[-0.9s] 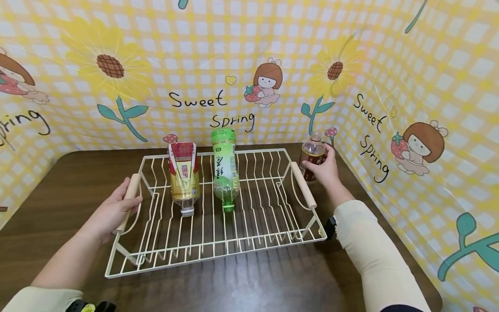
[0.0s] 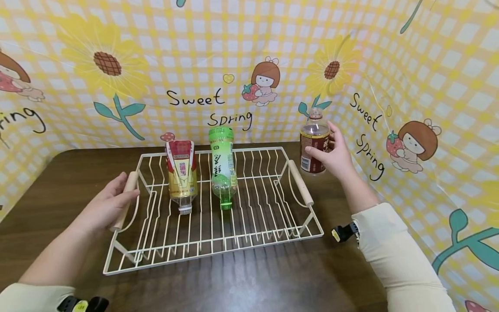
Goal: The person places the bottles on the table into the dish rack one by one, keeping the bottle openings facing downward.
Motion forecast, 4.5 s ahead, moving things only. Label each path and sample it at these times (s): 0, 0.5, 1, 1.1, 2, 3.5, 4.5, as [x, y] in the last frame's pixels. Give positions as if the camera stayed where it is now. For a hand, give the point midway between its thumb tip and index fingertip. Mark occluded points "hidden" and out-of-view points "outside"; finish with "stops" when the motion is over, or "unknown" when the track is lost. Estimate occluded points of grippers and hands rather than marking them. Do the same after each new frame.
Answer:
clear plastic bottle with maroon label: [314, 145] [307, 147] [270, 166] [266, 168] [238, 179] [223, 196] [217, 166]
left hand: [126, 178] [134, 164] [171, 165] [175, 165] [199, 171] [209, 191] [193, 170]
right hand: [309, 134] [298, 132] [261, 149] [255, 152] [224, 175] [214, 195] [232, 160]

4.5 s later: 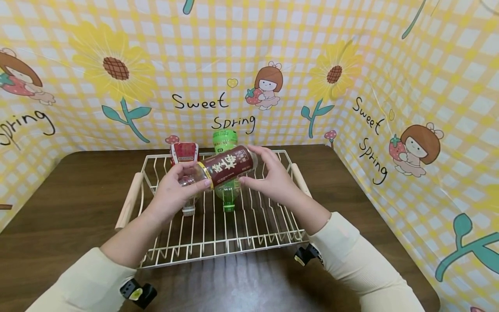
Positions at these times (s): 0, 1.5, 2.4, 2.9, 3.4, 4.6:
clear plastic bottle with maroon label: [221, 168] [222, 167] [234, 167] [252, 166] [265, 170] hidden
left hand: [197, 171] [206, 176] [202, 173] [159, 167] [134, 182] unknown
right hand: [235, 162] [230, 158] [236, 156] [252, 153] [263, 157] unknown

